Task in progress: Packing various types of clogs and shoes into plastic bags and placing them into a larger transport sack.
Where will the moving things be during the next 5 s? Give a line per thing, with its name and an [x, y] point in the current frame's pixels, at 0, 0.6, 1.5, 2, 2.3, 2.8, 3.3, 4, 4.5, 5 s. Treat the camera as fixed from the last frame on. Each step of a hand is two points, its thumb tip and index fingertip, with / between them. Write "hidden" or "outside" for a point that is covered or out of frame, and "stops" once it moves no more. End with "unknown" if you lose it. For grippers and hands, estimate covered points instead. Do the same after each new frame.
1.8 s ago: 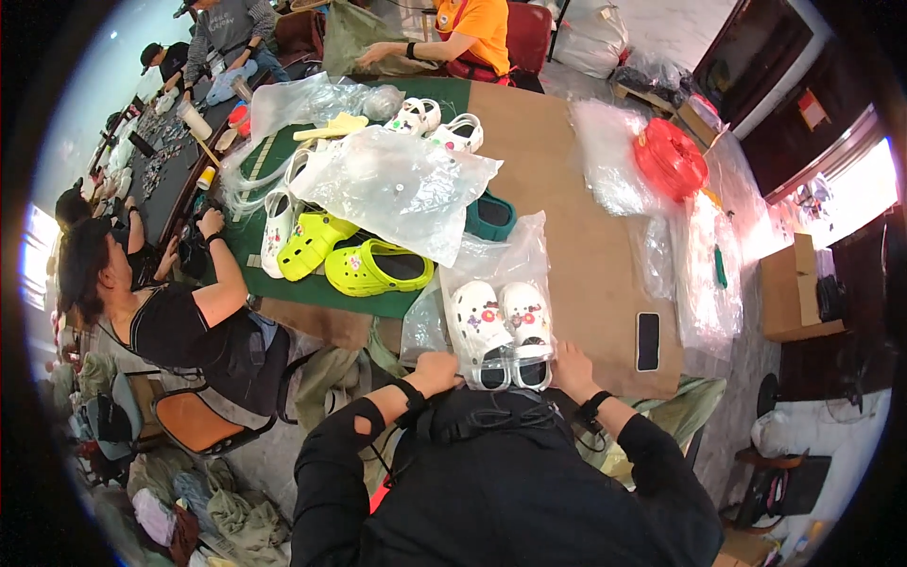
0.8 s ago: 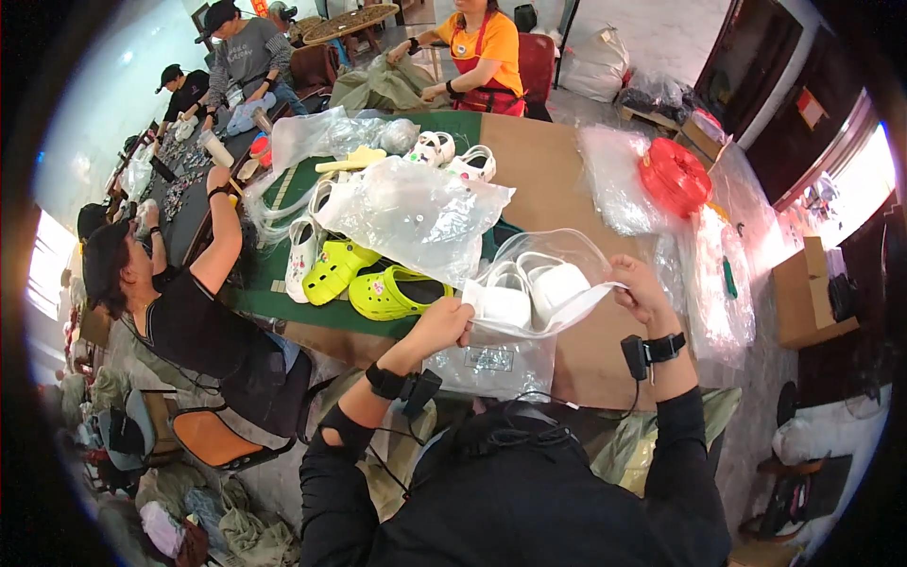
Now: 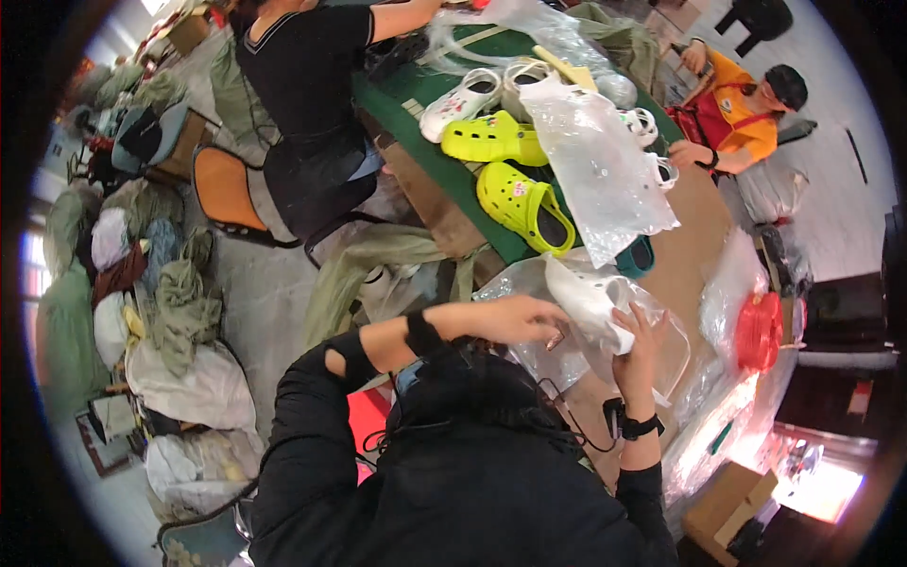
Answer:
pair of white clogs with charms: [592, 306] [413, 263] [339, 323] [343, 311] stops
translucent plastic shoe bag: [607, 315] [430, 264] [336, 324] [341, 312] stops
frosted white plastic bag: [598, 163] [598, 163] [598, 163] [598, 163] [598, 163] [598, 163] [606, 148] [703, 213] stops
clear printed plastic bag: [531, 305] [531, 305] [531, 305] [531, 305] [531, 305] [531, 305] [531, 305] [531, 305] [531, 305] [578, 313]
green woven sack: [376, 276] [370, 300] [363, 297] [358, 282] [373, 281] [386, 285] [387, 263] stops
left hand: [547, 331]/[559, 320] [317, 330]/[307, 325] [290, 294]/[297, 309] [276, 270]/[288, 280] [289, 284]/[283, 290] [326, 262]/[314, 260] [387, 236]/[375, 235] [400, 260]/[388, 259] [470, 259]/[473, 246] [509, 236]/[512, 234]
right hand: [611, 342]/[614, 321] [506, 276]/[490, 271] [363, 329]/[362, 305] [441, 345]/[439, 346] [478, 345]/[477, 345] [528, 262]/[546, 262] [633, 181]/[627, 182] [671, 232]/[655, 239] [618, 318]/[621, 327] [602, 358]/[608, 361]

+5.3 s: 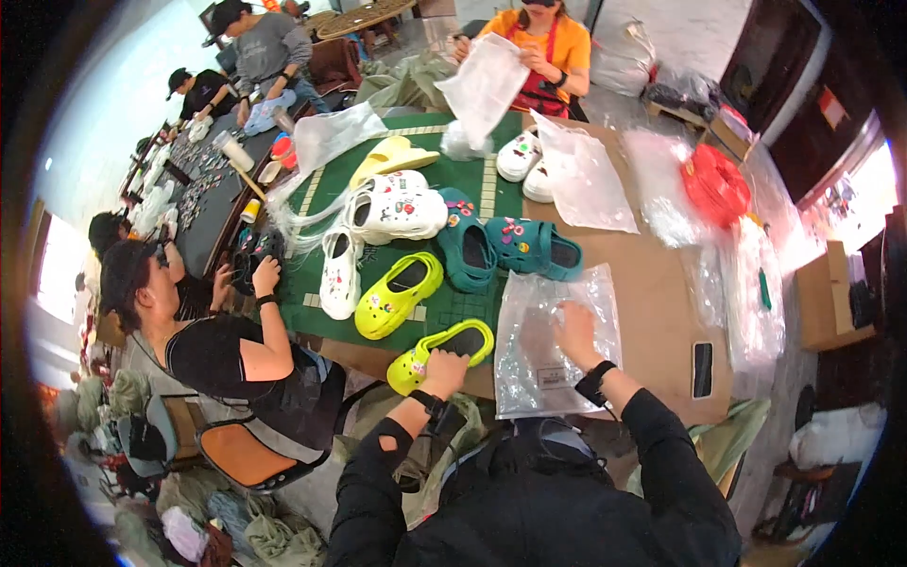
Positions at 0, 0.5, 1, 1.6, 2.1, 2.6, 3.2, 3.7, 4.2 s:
lime green clog: [439, 354] [434, 370] [430, 374] [471, 342] [601, 393] [539, 327] [509, 350] [482, 317] [604, 378]
lime green clog: [398, 293] [402, 297] [414, 329] [491, 281] [640, 358] [566, 289] [504, 295] [502, 271] [632, 327]
left hand: [459, 369]/[460, 364] [469, 373]/[468, 370] [460, 389]/[464, 385] [498, 416]/[515, 403] [523, 406]/[539, 385] [508, 420]/[531, 398] [511, 414]/[531, 397] [518, 404]/[525, 387] [520, 392]/[520, 388]
right hand: [555, 323]/[561, 306] [409, 307]/[411, 291] [447, 360]/[426, 347] [497, 330]/[495, 311] [626, 380]/[632, 366] [560, 296]/[562, 293] [522, 317]/[518, 305] [503, 287]/[506, 282] [629, 364]/[632, 348]

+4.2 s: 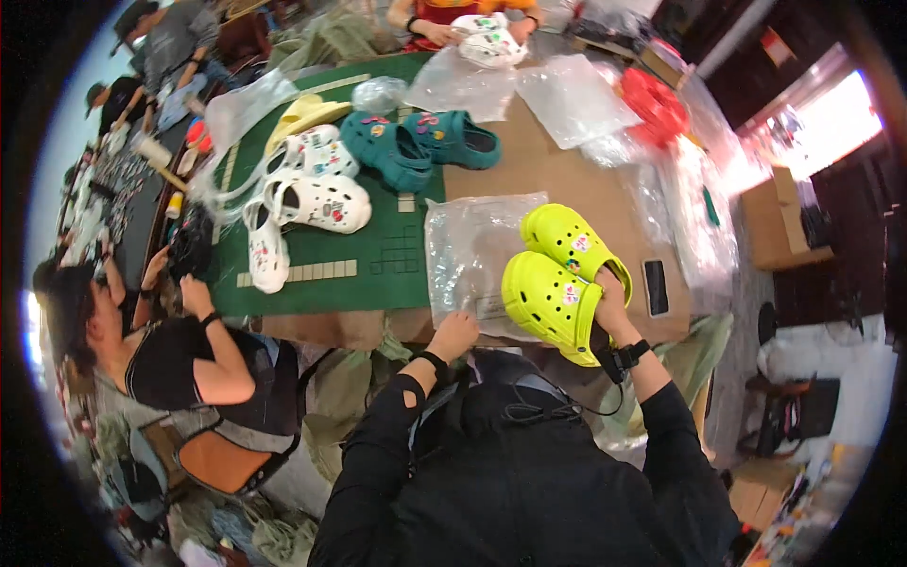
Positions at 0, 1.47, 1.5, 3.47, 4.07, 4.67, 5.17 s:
lime green clog: [553, 305] [550, 389] [549, 388] [503, 305] [466, 316] [466, 316] [466, 326]
lime green clog: [574, 248] [573, 336] [571, 336] [548, 278] [508, 290] [508, 290] [510, 304]
clear printed plastic bag: [479, 262] [528, 248] [529, 248] [482, 236] [458, 251] [459, 249] [481, 266]
left hand: [469, 334]/[469, 330] [501, 326]/[515, 299] [503, 326]/[517, 299] [471, 321]/[468, 321] [448, 342]/[443, 342] [443, 340]/[440, 340] [451, 360]/[444, 358]
right hand: [577, 287]/[578, 270] [573, 375]/[571, 357] [572, 374]/[571, 356] [532, 292]/[537, 281] [533, 292]/[533, 268] [535, 273]/[532, 267] [552, 310]/[548, 306]

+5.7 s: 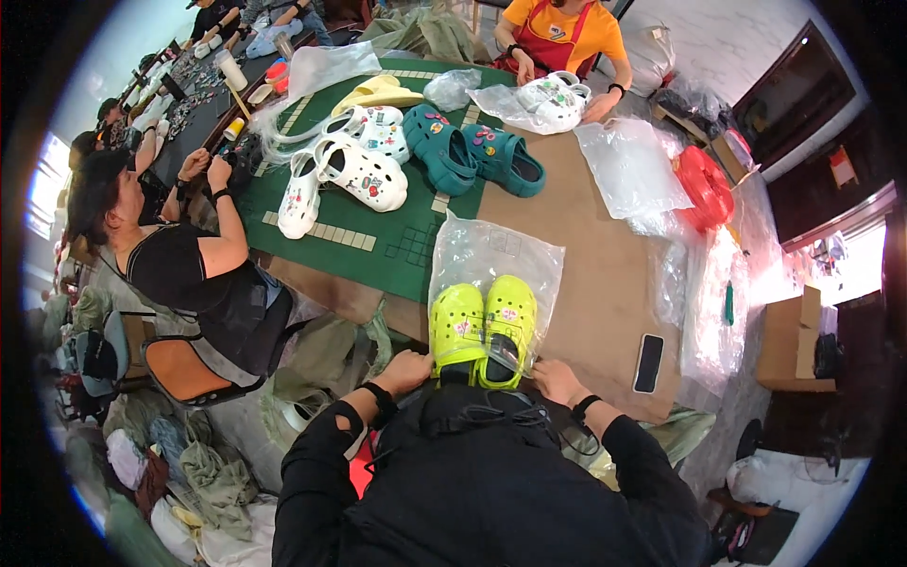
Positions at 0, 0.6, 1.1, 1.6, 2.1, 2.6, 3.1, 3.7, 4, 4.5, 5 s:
lime green clog: [458, 333] [448, 300] [445, 276] [446, 272] [455, 302] [425, 295] [329, 386] [357, 372] stops
lime green clog: [507, 329] [501, 283] [497, 268] [503, 255] [486, 273] [408, 270] [328, 367] [381, 355] stops
clear printed plastic bag: [493, 276] [479, 248] [475, 283] [472, 275] [487, 285] [430, 283] [334, 372] [370, 364] stops
green woven sack: [329, 371] [329, 371] [329, 371] [329, 371] [329, 371] [329, 371] [283, 402] [284, 384] [291, 377] [289, 386] [326, 415]
left hand: [427, 368]/[425, 364] [418, 311]/[413, 311] [390, 287]/[385, 303] [374, 291]/[373, 311] [458, 330]/[467, 339] [297, 407]/[266, 392] [272, 430]/[273, 434] [268, 434]/[276, 432] [271, 454]/[275, 447] [272, 476]/[271, 474] [314, 441]/[317, 431]
right hand: [537, 384]/[537, 378] [532, 298]/[532, 293] [555, 239]/[552, 237] [572, 223]/[564, 225] [492, 303]/[463, 255] [478, 247]/[465, 227] [318, 349]/[322, 352] [389, 409]/[377, 390] [399, 406]/[379, 387] [390, 418]/[382, 417] [412, 426]/[416, 422]

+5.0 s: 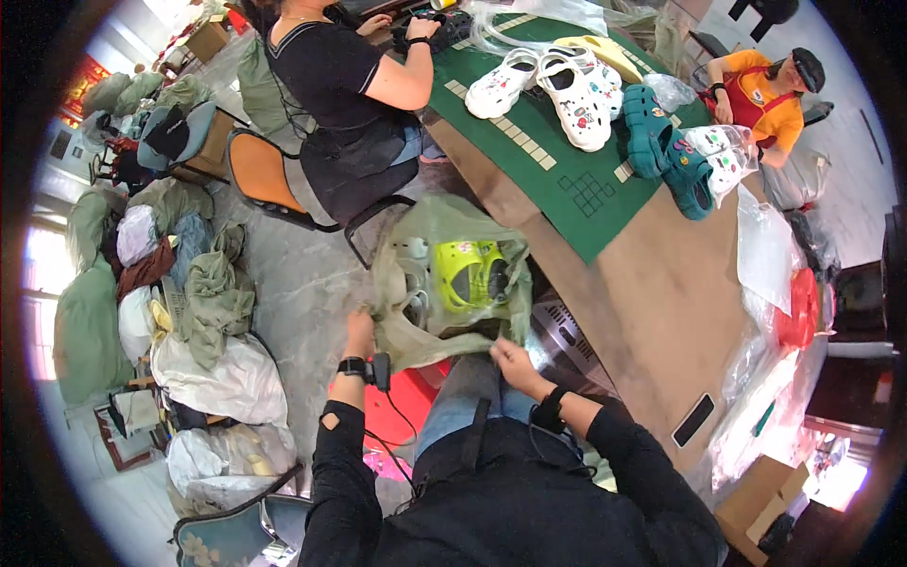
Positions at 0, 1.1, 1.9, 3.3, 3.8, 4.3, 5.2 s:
green woven sack: [446, 283] [423, 329] [427, 288] [284, 277] [241, 233] [212, 187] [221, 124]
left hand: [369, 310]/[378, 301] [430, 394]/[435, 381] [330, 428]/[333, 429] [200, 338]/[203, 339] [198, 264]/[202, 265] [197, 273]/[198, 279] [206, 141]/[205, 130]
right hand: [491, 350]/[493, 348] [457, 355]/[455, 355] [428, 319]/[450, 317] [260, 264]/[268, 269] [220, 220]/[222, 224] [189, 174]/[192, 179] [195, 133]/[205, 130]

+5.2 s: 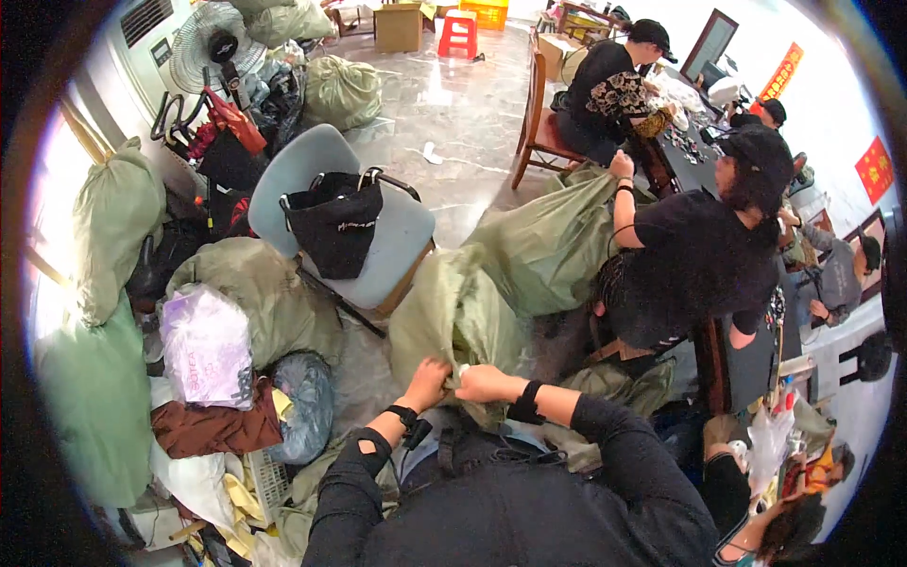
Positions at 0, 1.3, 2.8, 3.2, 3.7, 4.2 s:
green woven sack: [456, 323] [463, 297] [479, 307] [457, 283] [457, 283] hidden
crumpled green woven sack: [319, 489] [319, 489] [319, 489] [319, 489] [349, 525] outside
left hand: [449, 386]/[450, 357] [526, 306]/[517, 312] [434, 458]/[433, 458] [450, 539]/[456, 539] [554, 511]/[557, 504] outside
right hand: [456, 393]/[472, 390] [536, 193]/[538, 204] [557, 268]/[557, 260] [401, 440]/[397, 433] [349, 495]/[352, 487] outside

